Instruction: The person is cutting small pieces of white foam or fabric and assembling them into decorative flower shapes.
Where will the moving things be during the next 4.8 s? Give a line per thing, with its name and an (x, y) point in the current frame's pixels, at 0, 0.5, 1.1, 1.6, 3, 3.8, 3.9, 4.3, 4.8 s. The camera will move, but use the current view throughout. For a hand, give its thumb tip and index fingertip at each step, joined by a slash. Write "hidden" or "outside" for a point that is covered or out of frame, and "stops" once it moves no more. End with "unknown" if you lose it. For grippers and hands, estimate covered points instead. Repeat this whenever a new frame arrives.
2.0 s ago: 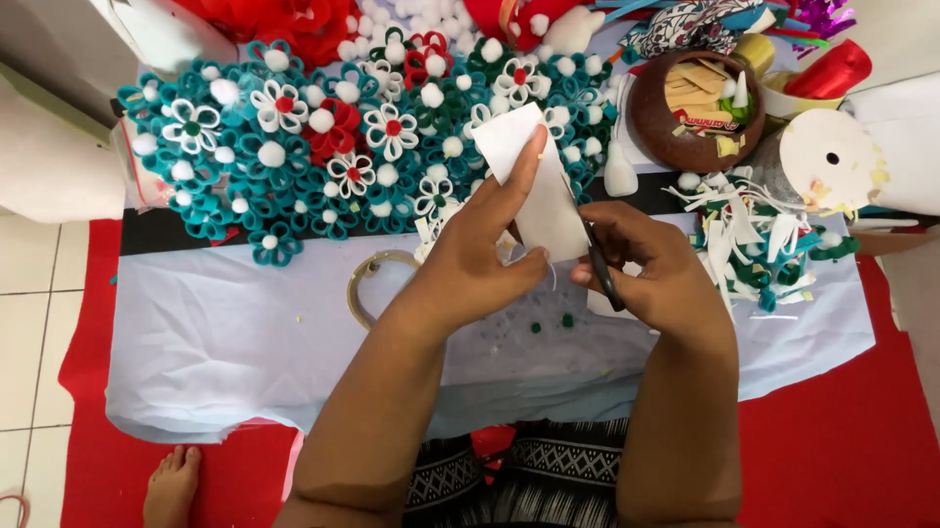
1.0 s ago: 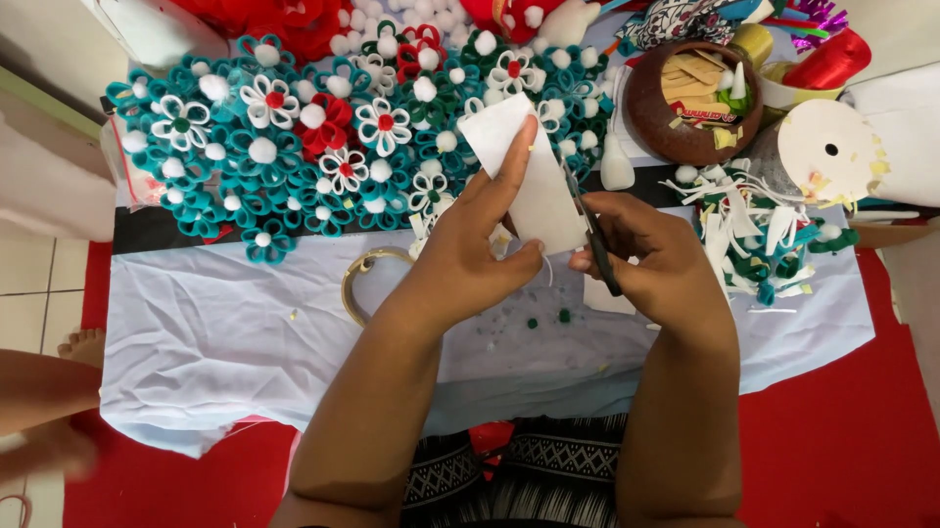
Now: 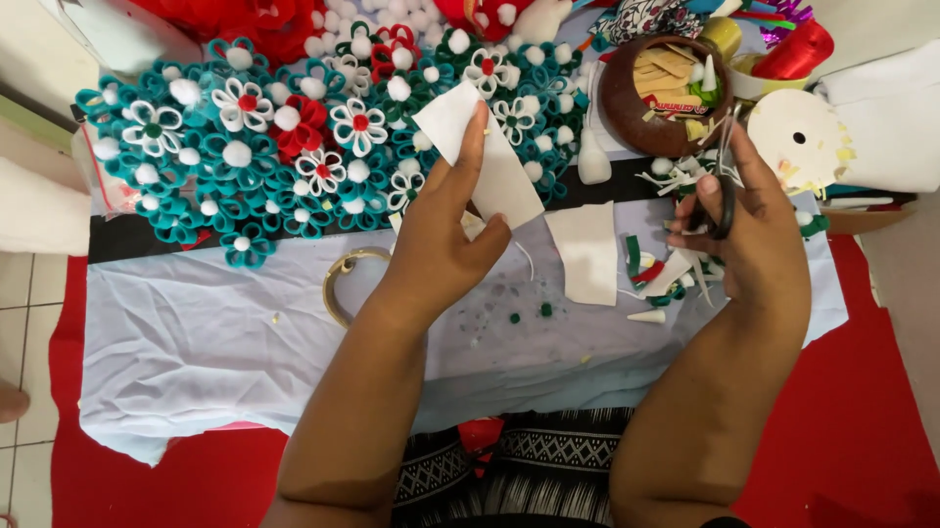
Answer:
white felt rectangle: (488, 157) (484, 156) (484, 157) (490, 161) (527, 217) (544, 266) (548, 268) (604, 228) (560, 221)
black-handled scissors: (720, 176) (740, 170) (773, 153) (775, 157) (639, 162) (620, 171) (608, 176) (712, 159) (632, 176)
left hand: (502, 218)/(480, 107) (497, 212)/(469, 103) (494, 213)/(468, 104) (500, 212)/(476, 106) (505, 260)/(524, 132) (510, 287)/(549, 155) (516, 294)/(550, 161) (526, 215)/(528, 142) (545, 213)/(502, 121)
right hand: (703, 173)/(736, 123) (710, 216)/(793, 104) (750, 187)/(807, 107) (744, 158)/(830, 116) (584, 186)/(642, 131) (572, 209)/(637, 116) (578, 223)/(622, 126) (679, 181)/(705, 146) (577, 202)/(639, 169)

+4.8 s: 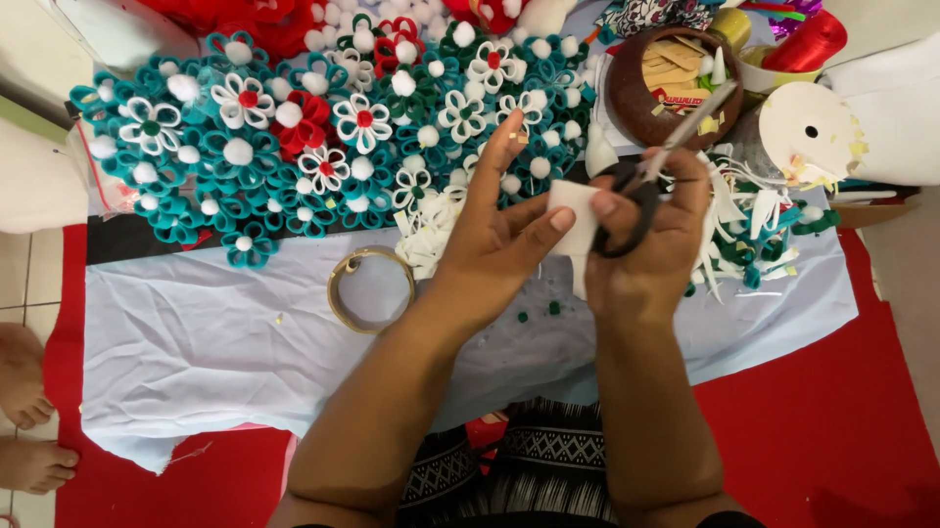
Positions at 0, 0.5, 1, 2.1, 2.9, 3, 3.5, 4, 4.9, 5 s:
white felt rectangle: (577, 217) (578, 232) (532, 194) (436, 151) (447, 152) (448, 152) (448, 150) (444, 149) (476, 162) (472, 162)
black-handled scissors: (651, 170) (646, 168) (644, 191) (519, 229) (517, 229) (518, 228) (517, 224) (512, 215) (532, 213) (531, 208)
left hand: (566, 210)/(519, 115) (573, 225)/(548, 128) (539, 206)/(513, 114) (442, 148)/(369, 100) (456, 153)/(382, 102) (456, 151)/(385, 102) (453, 149)/(385, 98) (451, 146)/(381, 96) (484, 160)/(425, 96) (482, 157)/(423, 97)
right hand: (595, 198)/(657, 163) (606, 197)/(639, 160) (588, 196)/(665, 182) (488, 250)/(502, 197) (489, 254)/(503, 208) (490, 252)/(502, 208) (487, 249)/(498, 206) (487, 248)/(500, 203) (504, 235)/(531, 160) (499, 233)/(528, 158)

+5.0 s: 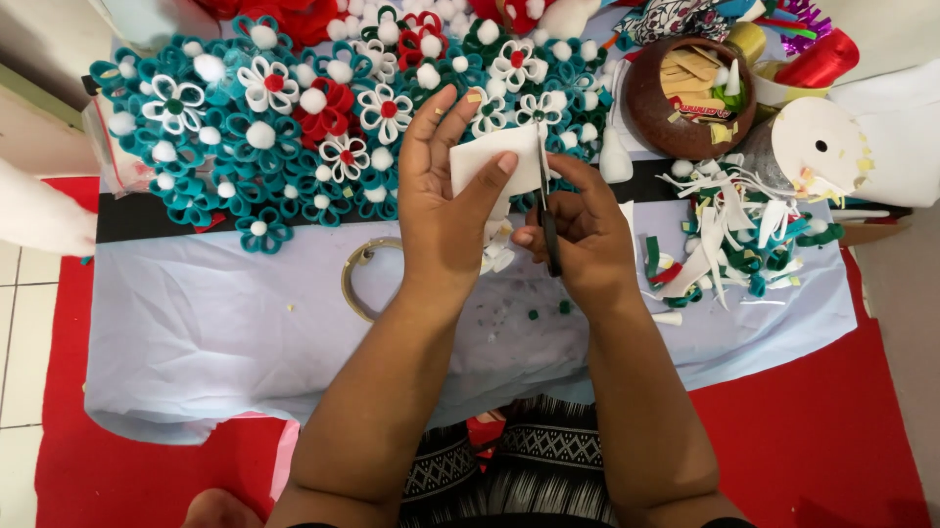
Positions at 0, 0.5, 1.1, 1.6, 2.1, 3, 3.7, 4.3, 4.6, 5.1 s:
white felt rectangle: (495, 160) (495, 160) (504, 164) (504, 165) (516, 174) (506, 167) (507, 167) (542, 196) (556, 187) (565, 173)
black-handled scissors: (546, 210) (546, 207) (552, 206) (662, 180) (715, 212) (550, 224) (699, 201) (628, 178) (655, 177) (685, 177)
left hand: (506, 156)/(449, 94) (504, 155)/(447, 94) (513, 160)/(461, 97) (515, 162)/(462, 98) (530, 171)/(482, 107) (518, 164)/(472, 104) (520, 165)/(474, 103) (556, 190)/(533, 119) (557, 190)/(531, 122) (544, 181)/(515, 114)
right hand: (515, 233)/(546, 160) (512, 232)/(547, 158) (520, 226)/(555, 151) (670, 138)/(677, 115) (677, 223)/(710, 154) (525, 237)/(530, 192) (716, 177)/(714, 166) (564, 199)/(609, 171) (591, 189)/(639, 166) (620, 175)/(672, 165)

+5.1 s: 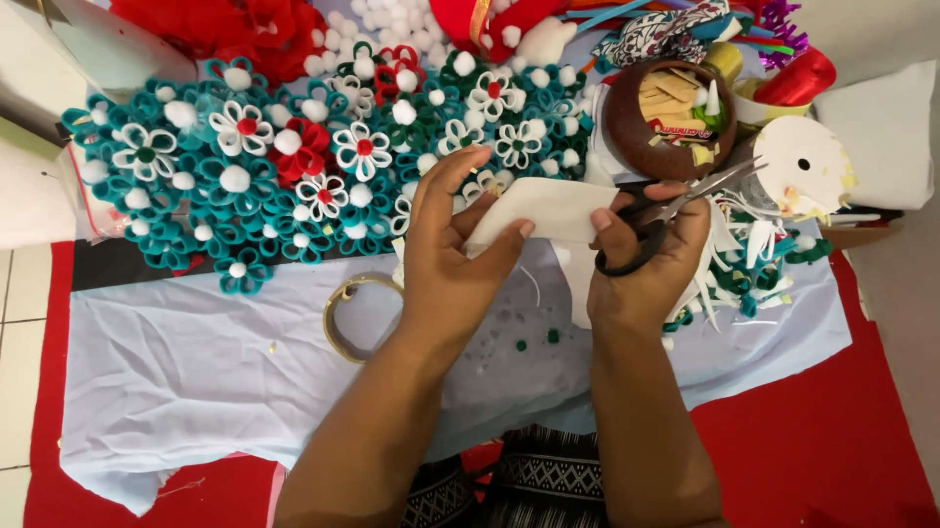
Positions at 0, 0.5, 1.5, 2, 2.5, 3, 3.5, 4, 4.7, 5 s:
white felt rectangle: (545, 211) (469, 162) (488, 172) (508, 186) (514, 194) (504, 192) (430, 158) (474, 170) (507, 189) (504, 188)
black-handled scissors: (668, 211) (558, 245) (538, 242) (554, 241) (559, 236) (561, 230) (520, 280) (582, 298) (546, 260) (546, 260)
left hand: (523, 222)/(489, 156) (449, 189)/(380, 138) (473, 198)/(415, 140) (490, 207)/(436, 144) (501, 212)/(454, 148) (494, 210)/(446, 148) (422, 186)/(346, 150) (470, 193)/(410, 140) (501, 210)/(450, 152) (496, 209)/(444, 155)
right hand: (602, 210)/(654, 199) (525, 276)/(538, 229) (498, 261)/(519, 234) (517, 259)/(560, 175) (517, 250)/(536, 214) (520, 244)/(547, 220) (499, 320)/(502, 281) (551, 334)/(552, 290) (506, 280)/(524, 250) (507, 280)/(523, 251)

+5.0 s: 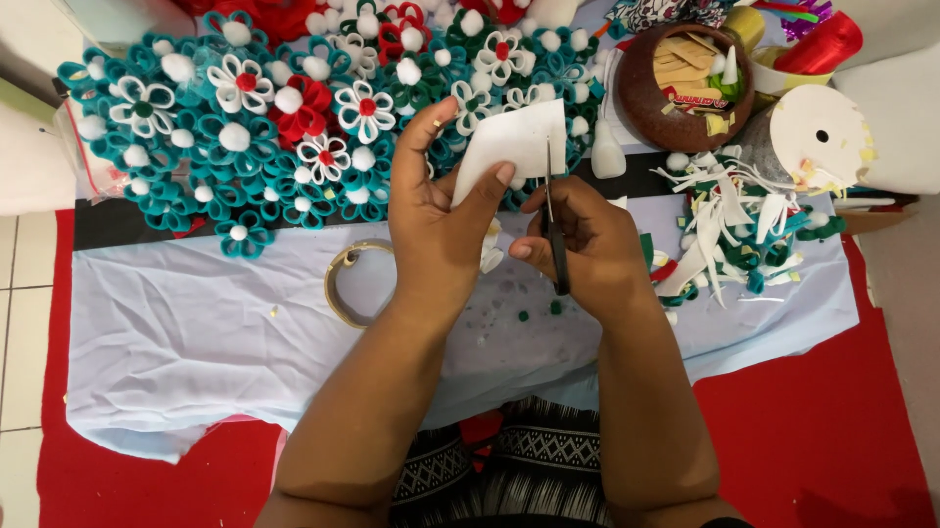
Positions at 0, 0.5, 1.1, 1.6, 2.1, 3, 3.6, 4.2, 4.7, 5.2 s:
white felt rectangle: (511, 147) (508, 143) (510, 147) (520, 158) (516, 155) (501, 145) (513, 160) (548, 186) (526, 189) (475, 156)
black-handled scissors: (552, 224) (549, 221) (552, 217) (563, 213) (562, 207) (553, 239) (661, 225) (658, 192) (651, 198) (543, 233)
left hand: (503, 168)/(450, 110) (499, 168)/(449, 110) (503, 169)/(454, 111) (519, 175)/(473, 107) (514, 172)/(469, 106) (499, 165)/(450, 108) (512, 172)/(467, 114) (495, 175)/(442, 119) (518, 180)/(479, 109) (469, 154)/(403, 99)
right hand: (512, 244)/(529, 217) (507, 241)/(529, 217) (511, 238)/(544, 170) (519, 232)/(553, 148) (518, 221)/(539, 194) (517, 263)/(530, 231) (620, 232)/(667, 230) (592, 189)/(635, 173) (588, 194)/(626, 180) (503, 260)/(527, 231)

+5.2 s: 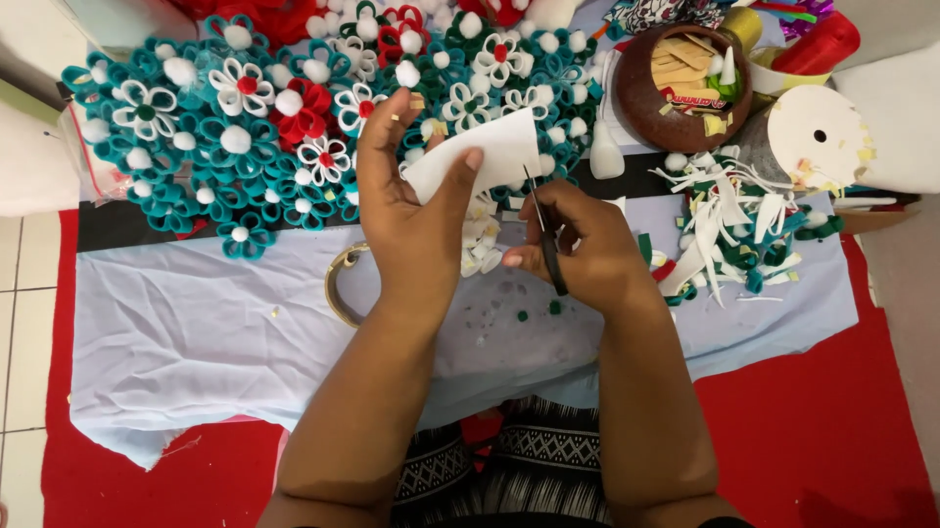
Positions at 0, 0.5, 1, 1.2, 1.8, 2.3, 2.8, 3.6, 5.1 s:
white felt rectangle: (476, 155) (480, 159) (473, 154) (475, 156) (485, 167) (490, 173) (491, 175) (486, 169) (494, 176)
black-handled scissors: (543, 232) (544, 223) (542, 215) (543, 216) (550, 209) (555, 213) (558, 206) (546, 236) (554, 225)
left hand: (469, 153)/(404, 99) (479, 157)/(421, 103) (471, 152)/(412, 98) (472, 151)/(411, 96) (491, 159)/(435, 100) (497, 164)/(446, 100) (499, 168)/(452, 102) (492, 159)/(445, 105) (502, 168)/(463, 106)
right hand: (504, 259)/(528, 230) (505, 249)/(530, 225) (501, 244)/(527, 225) (507, 245)/(527, 200) (512, 235)/(544, 201) (513, 236)/(569, 128) (517, 225)/(533, 182) (509, 263)/(526, 226) (516, 248)/(541, 170)

